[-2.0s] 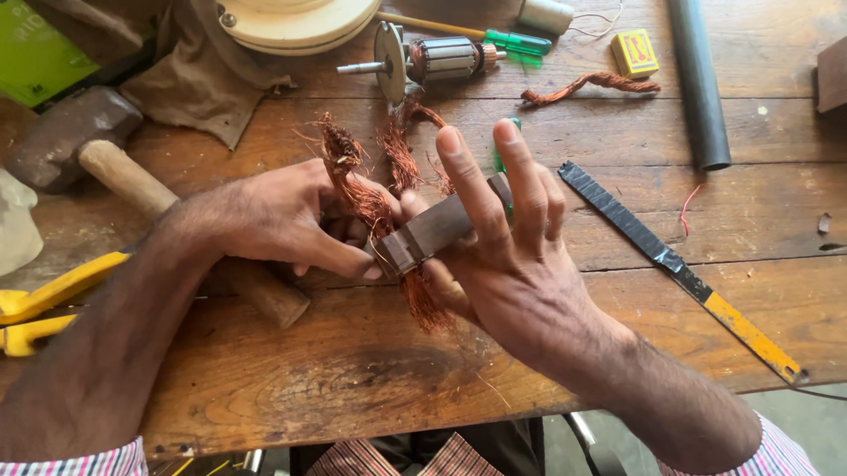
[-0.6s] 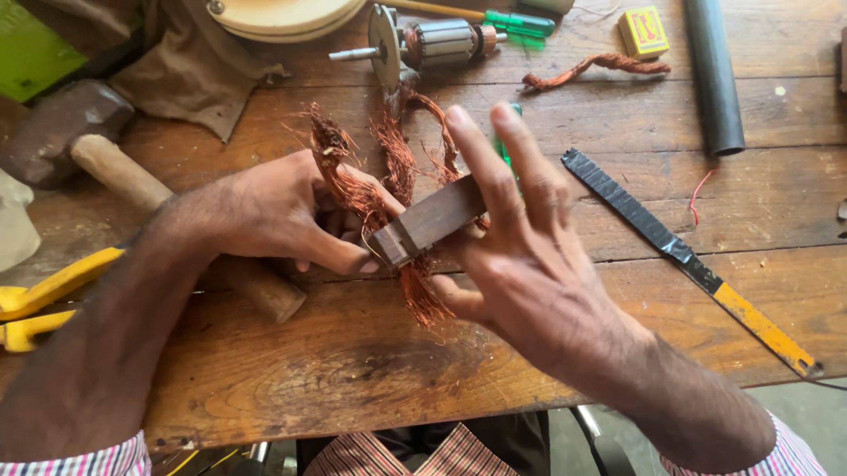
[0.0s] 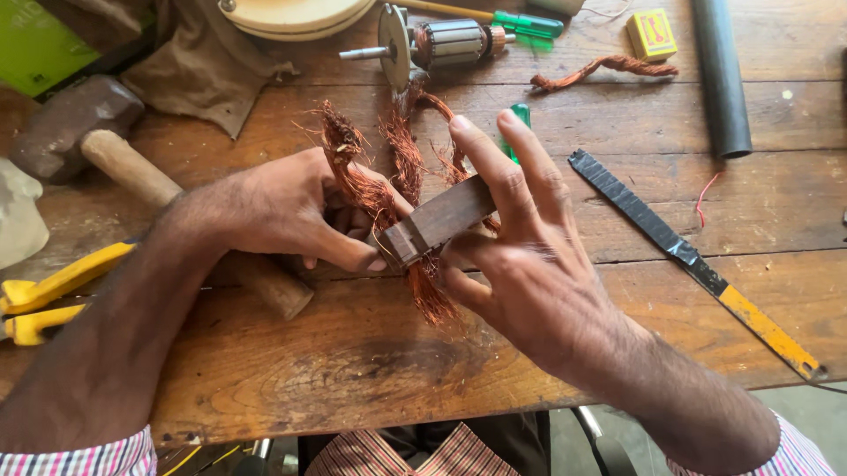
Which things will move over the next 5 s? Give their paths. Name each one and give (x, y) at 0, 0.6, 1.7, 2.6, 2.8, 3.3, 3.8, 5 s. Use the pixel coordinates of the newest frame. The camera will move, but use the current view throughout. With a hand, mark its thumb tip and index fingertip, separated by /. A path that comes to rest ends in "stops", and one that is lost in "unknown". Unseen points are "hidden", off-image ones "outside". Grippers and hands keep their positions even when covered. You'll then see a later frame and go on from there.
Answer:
motor stator core with copper windings: (442, 218) (442, 220) (446, 205) (428, 208) (433, 209) (452, 206) (454, 210) (452, 219)
small yellow tester screwdriver: hidden hidden (576, 312) (531, 142) (561, 133) (597, 249) (514, 249) (461, 265)
left hand: (375, 268)/(412, 227) (378, 268)/(410, 225) (382, 265)/(398, 228) (356, 261)/(390, 206) (371, 268)/(401, 206) (384, 271)/(415, 207) (393, 277)/(416, 223) (382, 285)/(405, 234)
right hand: (443, 285)/(458, 270) (452, 281)/(449, 276) (541, 265)/(557, 242) (512, 138)/(508, 117) (535, 114)/(522, 87) (599, 276)/(548, 248) (495, 267)/(467, 237) (486, 315)/(465, 275)

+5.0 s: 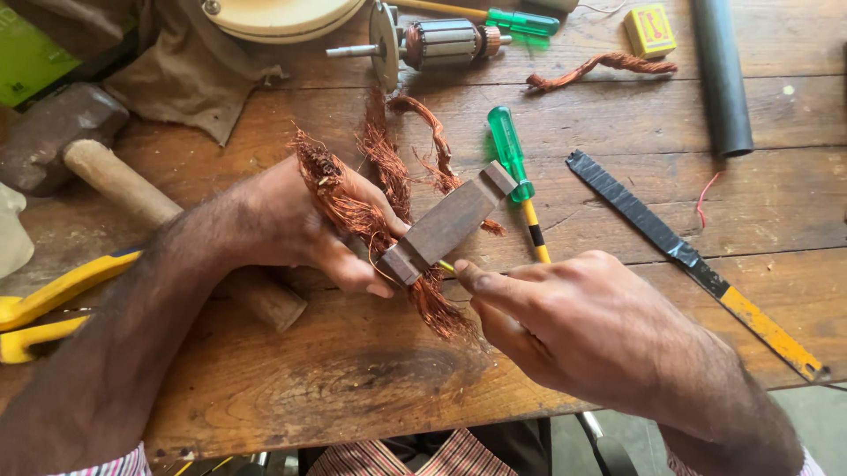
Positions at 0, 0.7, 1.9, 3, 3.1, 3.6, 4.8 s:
motor stator core with copper windings: (447, 223) (449, 209) (455, 214) (421, 218) (419, 218) (413, 216) (445, 213)
small yellow tester screwdriver: (457, 271) (577, 226) (513, 186) (502, 183) (505, 185) (514, 161) (474, 166)
left hand: (376, 292)/(399, 239) (381, 270)/(405, 223) (385, 295)/(441, 212) (356, 294)/(411, 159) (356, 298)/(414, 161) (348, 282)/(417, 169) (333, 234)/(352, 201)
right hand: (483, 322)/(461, 281) (576, 253)/(555, 230) (487, 230)/(453, 125) (491, 237)/(461, 141) (484, 239)/(459, 142) (465, 235)/(467, 100) (471, 214)/(465, 113)

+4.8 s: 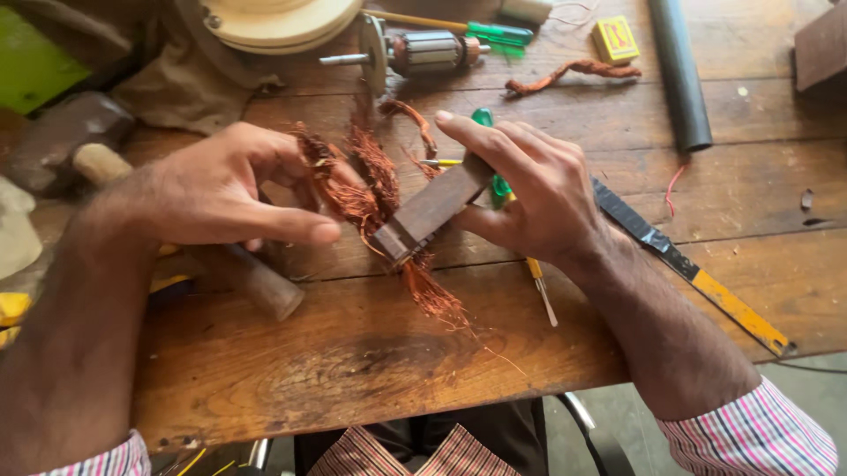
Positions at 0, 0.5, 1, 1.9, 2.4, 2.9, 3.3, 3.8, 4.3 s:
small yellow tester screwdriver: (457, 164) (463, 160) (463, 159) (464, 159) (463, 160) (460, 168) (482, 156) (520, 137) (498, 203)
left hand: (326, 231)/(344, 201) (331, 195)/(321, 167) (285, 161)/(309, 145) (305, 165)/(294, 128) (300, 166)/(290, 119) (287, 173)/(275, 141) (349, 201)/(328, 161) (388, 205)/(344, 84) (397, 222)/(360, 101)
right hand: (456, 211)/(447, 114) (452, 196)/(450, 119) (451, 198)/(451, 124) (455, 196)/(450, 125) (452, 197)/(451, 123) (460, 208)/(453, 141) (538, 94)/(542, 87) (465, 191)/(524, 64) (441, 237)/(498, 118)

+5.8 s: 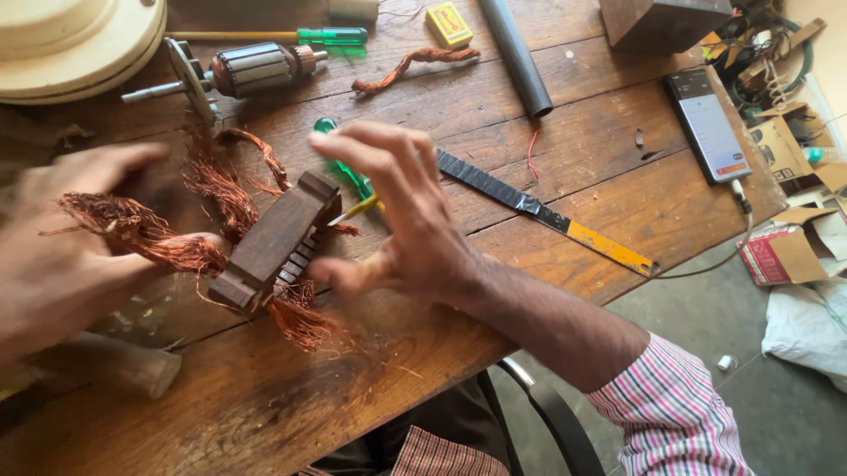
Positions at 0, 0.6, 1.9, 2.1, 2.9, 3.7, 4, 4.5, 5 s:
small yellow tester screwdriver: (367, 204) (382, 191) (341, 225) (342, 224) (414, 239) (414, 247) (403, 223) (385, 223) (386, 225)
left hand: (203, 258)/(148, 162) (219, 322)/(226, 249) (250, 330)/(254, 276) (255, 335)/(253, 277) (259, 323)/(264, 256) (241, 320)/(256, 246) (237, 328)/(254, 250) (243, 323)/(252, 266) (238, 319)/(248, 263)
right hand: (307, 270)/(326, 138) (322, 226)/(342, 123) (310, 285)/(304, 148) (323, 275)/(310, 153) (356, 204)/(348, 175) (363, 309)/(358, 214) (367, 288)/(363, 197) (330, 248)/(360, 202) (331, 246)/(367, 203)

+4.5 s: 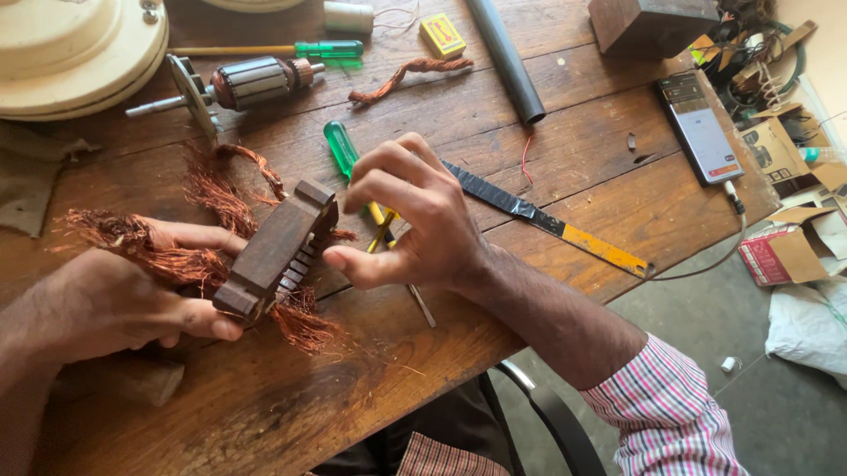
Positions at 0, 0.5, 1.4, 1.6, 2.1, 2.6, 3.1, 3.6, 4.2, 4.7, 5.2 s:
motor stator core with copper windings: (275, 250) (269, 249) (273, 248) (281, 245) (290, 244) (273, 243) (269, 243) (264, 245) (275, 241) (298, 236) (305, 246)
small yellow tester screwdriver: (384, 229) (385, 231) (421, 170) (417, 167) (407, 161) (429, 128) (392, 96) (361, 110) (369, 139) (434, 196) (380, 292)
left hand: (245, 331)/(254, 274) (241, 327)/(250, 272) (244, 327)/(264, 265) (255, 327)/(272, 266) (257, 325)/(266, 264) (247, 324)/(249, 269) (243, 320)/(248, 263) (237, 320)/(248, 269) (233, 311)/(254, 259) (251, 319)/(271, 258) (260, 333)/(281, 264)
right hand: (330, 255)/(359, 209) (331, 253)/(365, 210) (448, 133)/(418, 168) (405, 122)/(394, 137) (408, 127)/(387, 97) (377, 125)/(369, 108) (366, 137)/(380, 102) (351, 157)/(368, 129) (358, 168)/(373, 147) (369, 202)/(398, 207) (339, 290)/(324, 269)

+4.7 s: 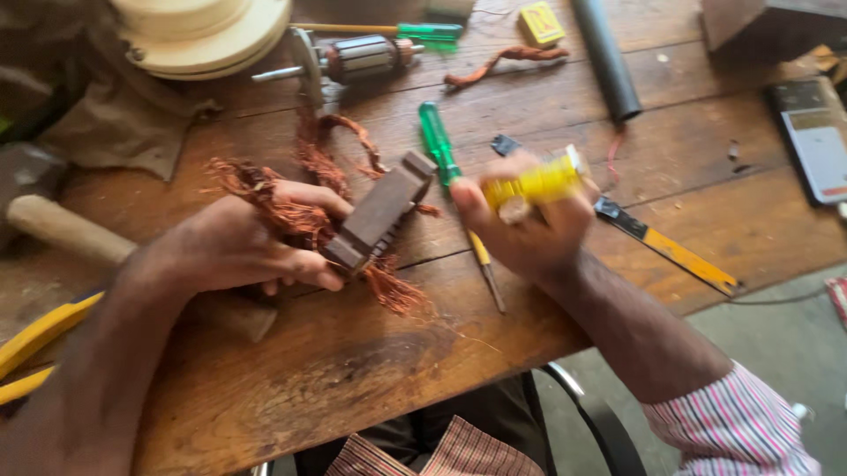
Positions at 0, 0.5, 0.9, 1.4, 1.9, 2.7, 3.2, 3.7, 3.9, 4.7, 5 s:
motor stator core with copper windings: (380, 212) (388, 221) (385, 219) (385, 222) (386, 219) (384, 221) (390, 219) (353, 224) (351, 213) (353, 202) (360, 202)
small yellow tester screwdriver: (523, 185) (455, 272) (453, 267) (446, 273) (450, 271) (440, 275) (447, 284) (555, 241) (515, 126) (483, 142) (469, 141)
left hand: (332, 282)/(352, 229) (342, 296)/(364, 235) (350, 300)/(378, 225) (343, 295)/(365, 231) (344, 297)/(369, 233) (346, 296)/(356, 245) (346, 298)/(359, 245) (327, 291)/(332, 251) (316, 277)/(330, 236) (317, 261)/(330, 230) (324, 256)/(339, 221)
right hand: (457, 184)/(484, 192) (417, 266)/(407, 244) (410, 263)/(413, 240) (398, 271)/(405, 254) (397, 267)/(405, 249) (402, 281)/(399, 260) (398, 280)/(404, 266) (473, 181)/(480, 171) (481, 123)/(505, 108) (459, 145)/(462, 117) (482, 123)/(487, 94)

